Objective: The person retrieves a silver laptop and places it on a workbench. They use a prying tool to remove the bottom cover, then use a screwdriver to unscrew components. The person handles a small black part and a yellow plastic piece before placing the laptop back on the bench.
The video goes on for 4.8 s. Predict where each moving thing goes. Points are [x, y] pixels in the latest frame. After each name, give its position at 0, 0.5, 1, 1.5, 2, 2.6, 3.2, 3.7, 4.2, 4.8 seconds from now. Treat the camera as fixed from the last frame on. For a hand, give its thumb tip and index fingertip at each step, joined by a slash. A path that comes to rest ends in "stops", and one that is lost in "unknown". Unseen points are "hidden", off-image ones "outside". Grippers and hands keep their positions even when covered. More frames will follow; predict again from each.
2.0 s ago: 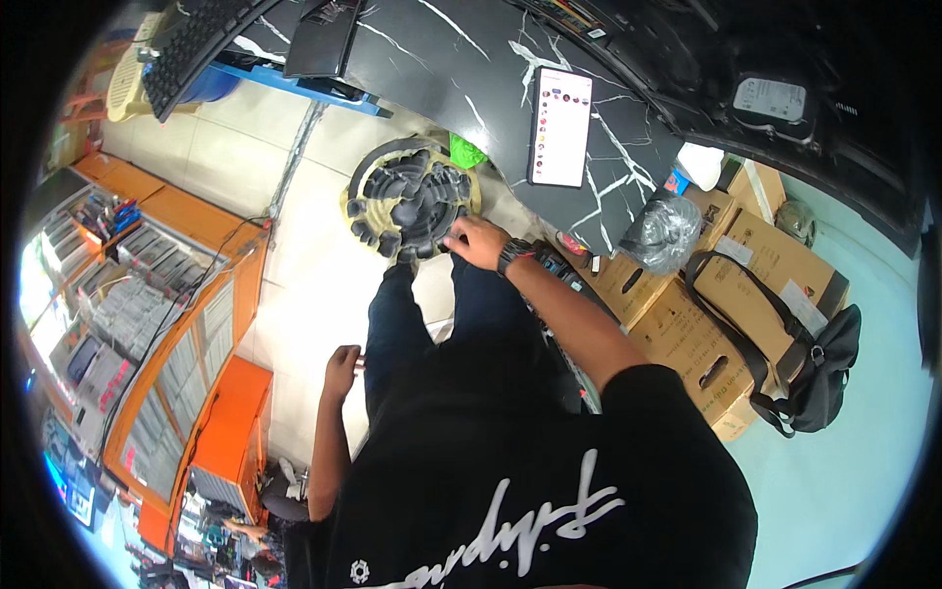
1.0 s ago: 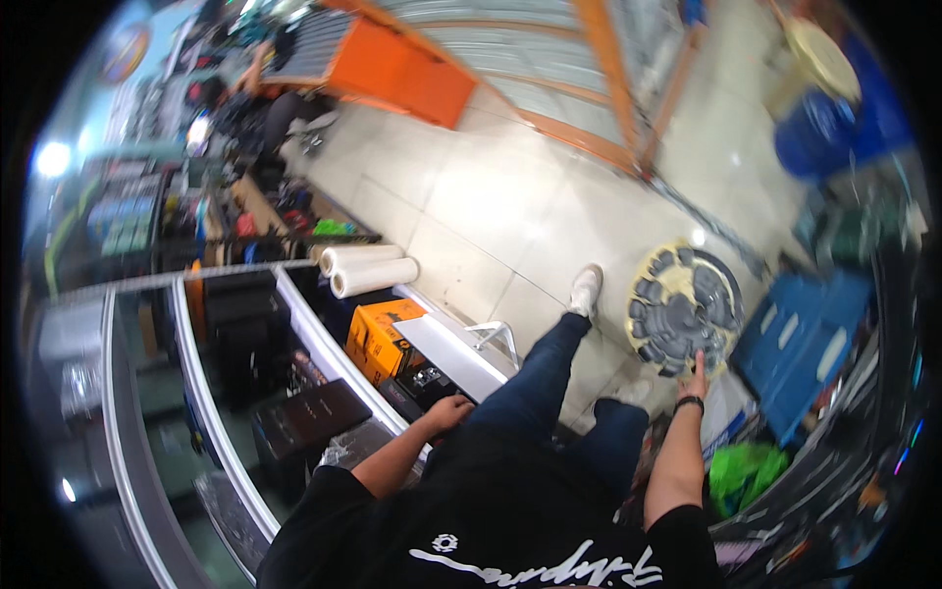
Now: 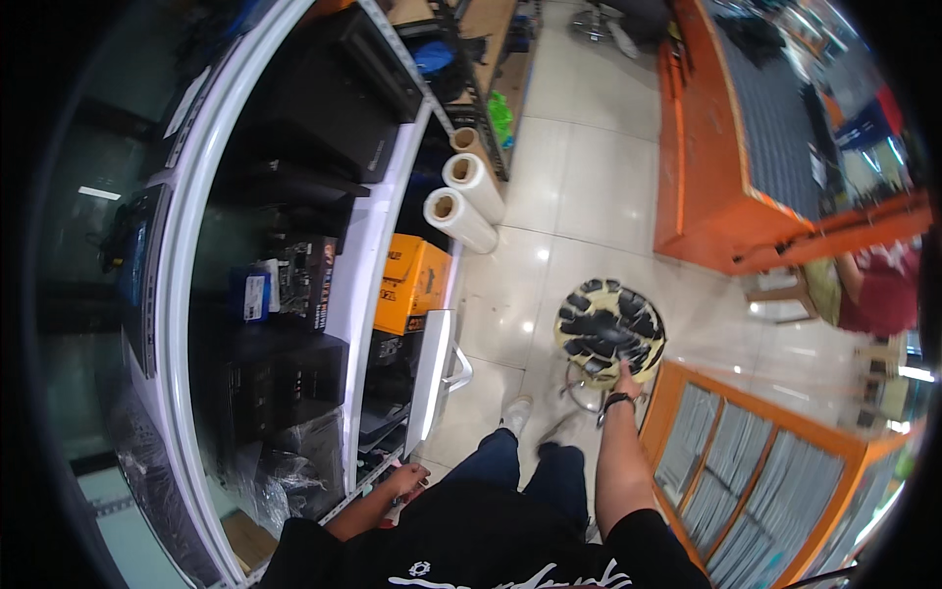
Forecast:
round stool with worn black and yellow seat: [609, 330] [624, 185] [608, 209] stops
silver laptop: hidden hidden hidden [827, 545] [827, 545] [829, 542] [880, 363] [757, 138] [745, 124] [758, 149]
left hand: [428, 470]/[429, 475] [460, 527]/[462, 531] [451, 419]/[451, 429] [492, 192]/[490, 200] [860, 493]/[859, 476] [846, 510]/[856, 477] [831, 289]/[831, 234] [687, 73]/[674, 73] [697, 78]/[686, 65] [735, 108]/[748, 98]
right hand: [624, 356]/[632, 361] [636, 214]/[641, 220] [644, 280]/[640, 295] [710, 353]/[691, 366] outside [804, 588]/[791, 587] unknown

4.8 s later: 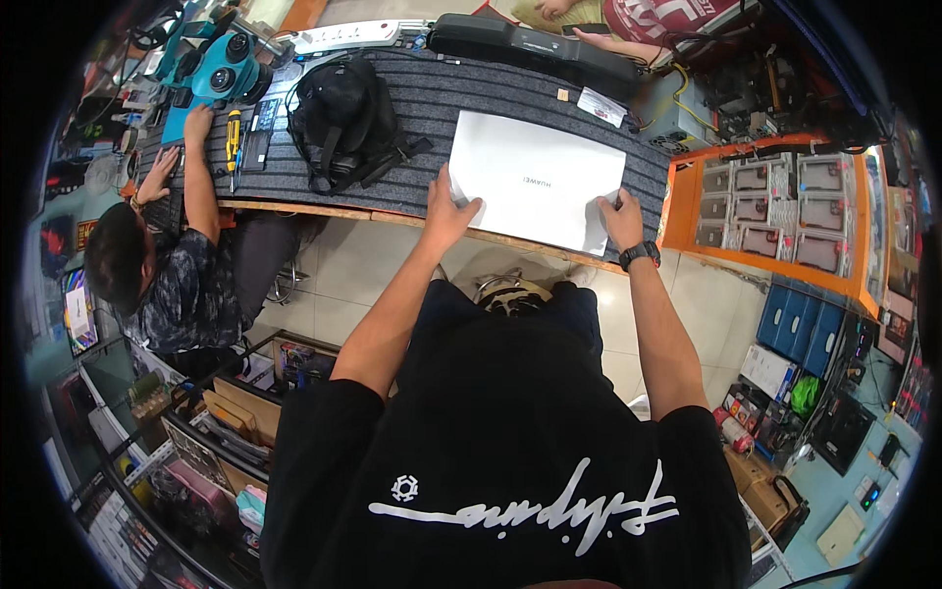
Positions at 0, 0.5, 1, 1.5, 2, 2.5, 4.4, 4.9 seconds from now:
silver laptop: [536, 181] [528, 184] [533, 180] [529, 178] [515, 161] [516, 111] [547, 115] [546, 109]
left hand: [476, 201]/[446, 164] [457, 191]/[431, 169] [449, 228]/[443, 211] [460, 215]/[454, 211] [473, 175]/[473, 163] [400, 170]/[409, 121] [525, 87]/[517, 74] [525, 82]/[522, 65]
right hand: [597, 201]/[609, 199] [586, 204]/[600, 191] [519, 234]/[491, 187] [520, 221]/[491, 193] [573, 146]/[541, 109] [637, 192]/[648, 184] [567, 23]/[561, 66] [563, 26]/[550, 49]

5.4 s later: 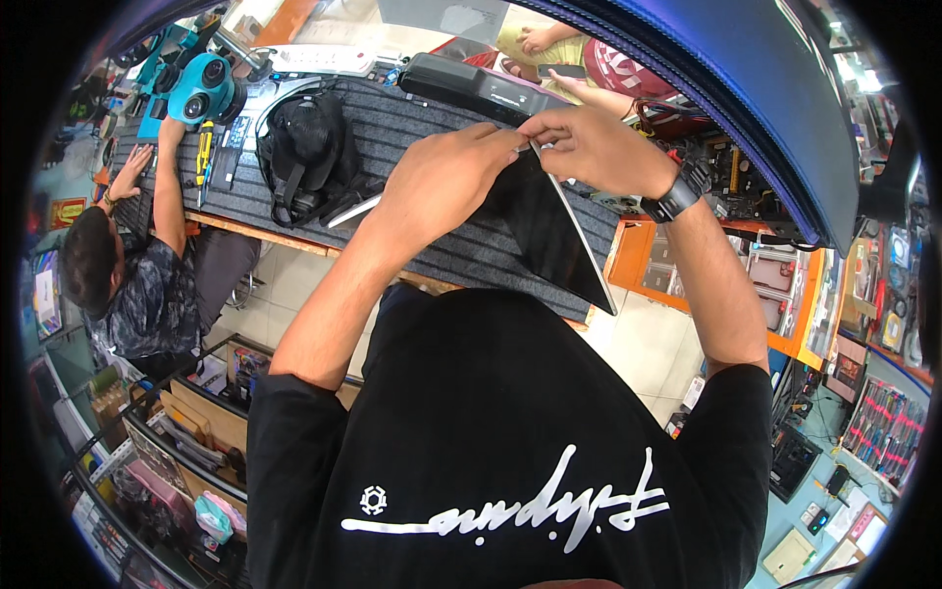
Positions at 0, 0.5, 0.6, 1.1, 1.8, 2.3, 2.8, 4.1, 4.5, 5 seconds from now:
silver laptop: [508, 191] [509, 190] [508, 190] [511, 189] [510, 193] [514, 187] [520, 182] [537, 190] [533, 212] [530, 225]
clear plastic laptop cover: hidden hidden hidden [586, 234] [598, 269] [598, 258] [582, 251] [533, 244] [541, 251] [527, 259]
left hand: [509, 158]/[516, 143] [506, 157]/[518, 138] [505, 157]/[520, 137] [508, 153]/[522, 137] [502, 159]/[515, 141] [501, 164]/[514, 147] [518, 151]/[541, 135] [546, 164]/[554, 155] [539, 158]/[542, 153] [547, 173]/[546, 163]
right hand: [545, 159]/[528, 141] [543, 163]/[529, 143] [548, 177]/[542, 161] [604, 275]/[581, 221] [579, 216]/[541, 143] [569, 205]/[531, 138] [565, 214]/[543, 130] [557, 196]/[555, 165] [561, 179]/[552, 169] [549, 194]/[538, 170]

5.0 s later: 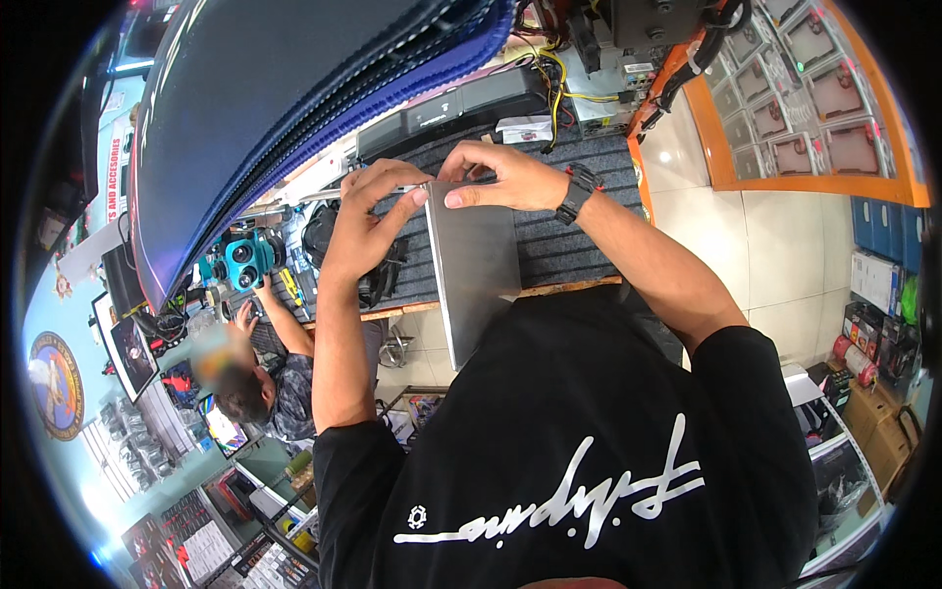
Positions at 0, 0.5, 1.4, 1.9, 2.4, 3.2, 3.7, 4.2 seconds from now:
silver laptop: [456, 239] [446, 247] [440, 260] [442, 258] [444, 246] [425, 226] [432, 196] [410, 216]
clear plastic laptop cover: [480, 265] [473, 274] [473, 282] [478, 279] [457, 269] [469, 258] [488, 252] [487, 234]
left hand: [427, 194]/[428, 183] [424, 221]/[425, 199] [398, 250]/[402, 231] [394, 255]/[399, 236] [436, 201]/[440, 183] [398, 191]/[391, 165] [423, 170]/[419, 150] [398, 211]/[394, 195]
right hand: [453, 202]/[449, 181] [448, 217]/[450, 193] [470, 185]/[473, 196] [486, 183]/[487, 190] [469, 247]/[494, 243] [490, 285]/[474, 214] [489, 230]/[462, 170] [509, 217]/[483, 147]

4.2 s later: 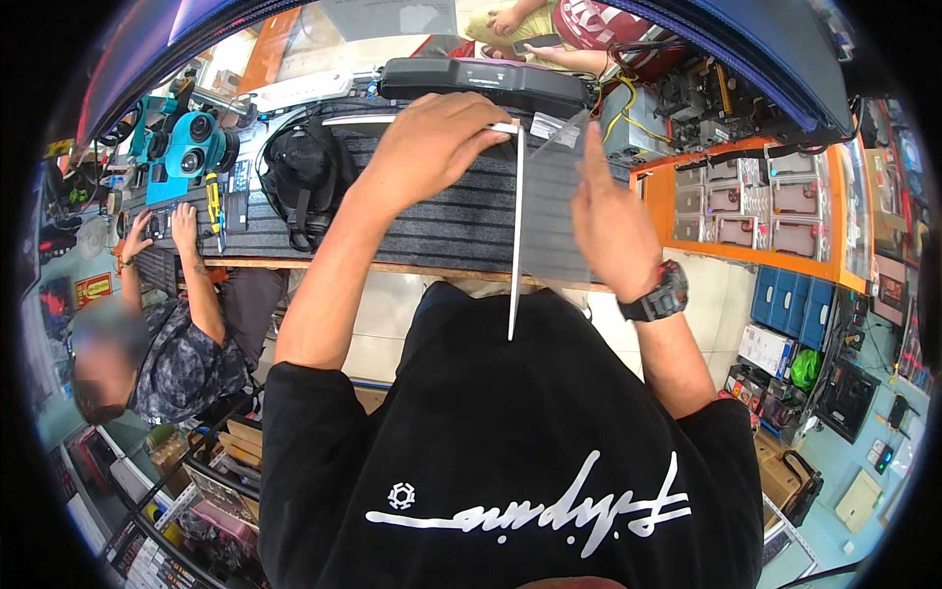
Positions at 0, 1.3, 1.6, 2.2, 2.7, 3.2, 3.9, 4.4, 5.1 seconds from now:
silver laptop: [508, 147] [538, 163] [517, 147] [531, 134] [509, 164] [513, 150] [502, 150] [502, 153] [506, 166]
clear plastic laptop cover: [559, 199] [842, 264] [858, 245] hidden hidden hidden hidden hidden hidden
left hand: [500, 136]/[500, 119] [525, 102]/[523, 83] [429, 99]/[416, 79] [439, 109]/[420, 101] [457, 193]/[447, 174] [461, 174]/[466, 159] [462, 174]/[463, 155] [501, 130]/[517, 119] [531, 126]/[529, 126]
right hand: [586, 191]/[601, 125] [847, 300]/[845, 295] [846, 285]/[850, 278] [599, 198]/[610, 150] [584, 162]/[574, 134] [549, 133]/[522, 103] [530, 135]/[525, 114] [525, 132]/[531, 110] [534, 138]/[534, 114]

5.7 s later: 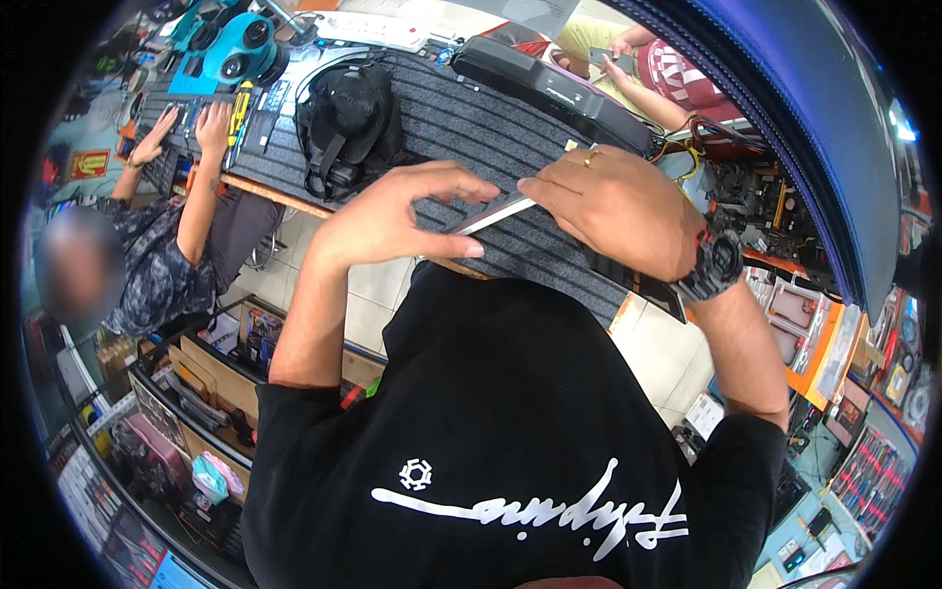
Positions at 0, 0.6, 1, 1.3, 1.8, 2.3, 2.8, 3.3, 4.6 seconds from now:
silver laptop: [515, 209] [554, 245] [553, 238] [561, 232] [568, 236] [573, 236] [562, 245] [559, 242] [591, 228]
left hand: [476, 247]/[494, 196] [505, 219]/[499, 195] [512, 218]/[500, 198] [525, 209]/[507, 197] [523, 206]/[506, 199] [525, 204]/[500, 203] [529, 206]/[506, 204] [535, 207]/[508, 205] [521, 200]/[499, 200]
right hand: [563, 213]/[547, 191] [552, 195]/[546, 185] [557, 191]/[553, 177] [567, 188]/[555, 168] [565, 194]/[549, 173] [565, 191]/[569, 174] [564, 198]/[561, 188] [565, 195]/[563, 188] [537, 193]/[533, 178]

